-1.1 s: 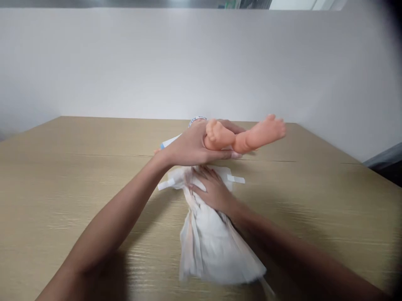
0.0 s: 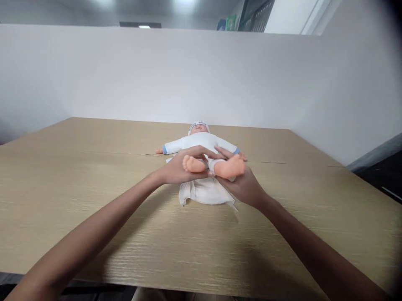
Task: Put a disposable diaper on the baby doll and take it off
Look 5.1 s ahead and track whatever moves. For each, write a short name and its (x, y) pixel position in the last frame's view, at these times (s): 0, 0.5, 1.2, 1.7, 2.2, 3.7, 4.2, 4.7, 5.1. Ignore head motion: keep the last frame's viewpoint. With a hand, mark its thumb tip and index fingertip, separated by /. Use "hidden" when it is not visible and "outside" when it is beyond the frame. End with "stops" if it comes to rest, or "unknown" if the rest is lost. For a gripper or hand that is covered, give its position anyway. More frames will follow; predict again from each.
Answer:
baby doll in white outfit: (203, 149) (201, 155) (201, 154) (201, 154) (201, 154) (200, 171) stops
white disposable diaper: (206, 189) (206, 189) (206, 189) (202, 164) (201, 159) (202, 180) (199, 181) (197, 175) (195, 181)
left hand: (213, 176)/(217, 159) (169, 193)/(192, 189) (194, 203)/(194, 189) (192, 153)/(189, 159) (193, 142)/(193, 149) (222, 176)/(219, 162) (219, 173)/(220, 153) (172, 172)/(168, 169) (169, 161)/(163, 170)
right hand: (215, 172)/(214, 150) (233, 190)/(221, 191) (220, 206)/(215, 185) (220, 158)/(219, 162) (210, 146)/(208, 150) (223, 161)/(230, 172) (214, 176)/(209, 163) (200, 166)/(194, 161) (183, 165)/(183, 165)

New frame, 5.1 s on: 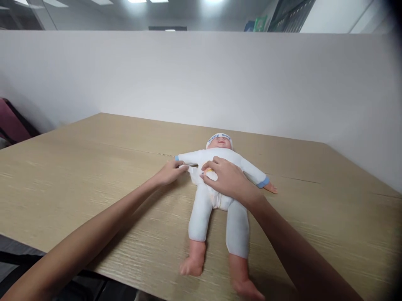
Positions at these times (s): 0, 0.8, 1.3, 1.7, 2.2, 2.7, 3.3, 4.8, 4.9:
left hand: (189, 166)/(181, 174) (210, 161)/(204, 159) (215, 215)/(210, 213) (219, 202)/(204, 202) (215, 200)/(208, 200) (213, 199)/(203, 189) (215, 198)/(208, 194) (195, 166)/(193, 152) (197, 163)/(194, 152)
right hand: (204, 173)/(204, 172) (213, 163)/(209, 155) (225, 211)/(226, 215) (224, 205)/(230, 211) (221, 213)/(223, 202) (223, 212)/(226, 205) (232, 203)/(236, 203) unknown

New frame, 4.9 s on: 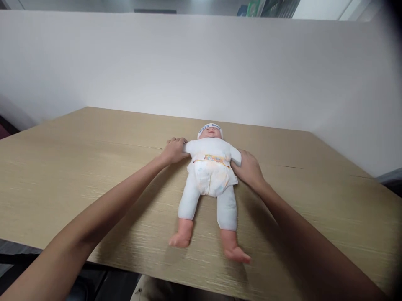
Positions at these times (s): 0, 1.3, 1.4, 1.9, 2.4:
baby doll in white outfit: (211, 166) outside outside outside outside
white disposable diaper: (212, 176) outside outside outside outside
left hand: (189, 154)/(186, 143) outside outside outside outside

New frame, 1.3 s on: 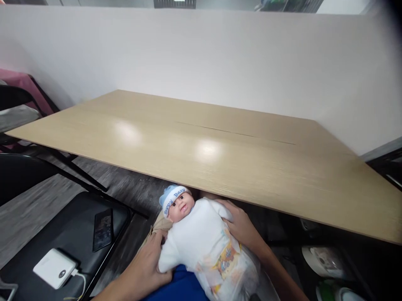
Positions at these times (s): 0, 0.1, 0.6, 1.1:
baby doll in white outfit: (214, 247) (211, 244) (210, 240) (210, 238)
white disposable diaper: (229, 272) (227, 266) (225, 262) (228, 259)
left hand: (166, 265)/(171, 244) (167, 264)/(170, 239) (178, 268)/(188, 227) (228, 258)/(224, 246)
right hand: (222, 218)/(211, 201) (218, 216)/(210, 203) (228, 231)/(224, 228) (233, 222)/(231, 227)

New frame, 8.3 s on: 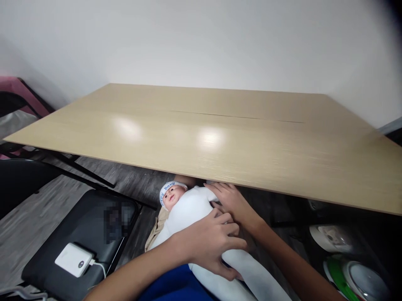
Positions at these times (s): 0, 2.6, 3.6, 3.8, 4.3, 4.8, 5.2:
baby doll in white outfit: (204, 232) (242, 192) (227, 157) (225, 144) (224, 116) (226, 114) (223, 105)
left hand: (244, 283)/(245, 249) (200, 166)/(201, 146) (193, 141)/(186, 135) (196, 129)/(188, 125) (201, 107)/(193, 103) (200, 109)/(194, 104) (202, 110)/(199, 102)
right hand: (213, 198)/(204, 185) (263, 161)/(268, 151) (261, 148)/(263, 152) (255, 134)/(259, 138) (249, 113)/(255, 112) (249, 112)/(254, 108) (255, 120)/(263, 110)

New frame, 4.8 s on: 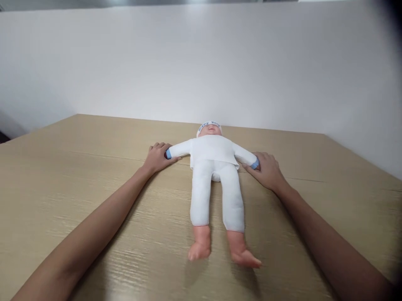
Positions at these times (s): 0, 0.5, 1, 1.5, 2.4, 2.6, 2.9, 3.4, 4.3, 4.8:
left hand: (180, 157)/(173, 148) (175, 181)/(172, 164) outside unknown
right hand: (245, 164)/(249, 156) (265, 201)/(273, 180) outside outside unknown

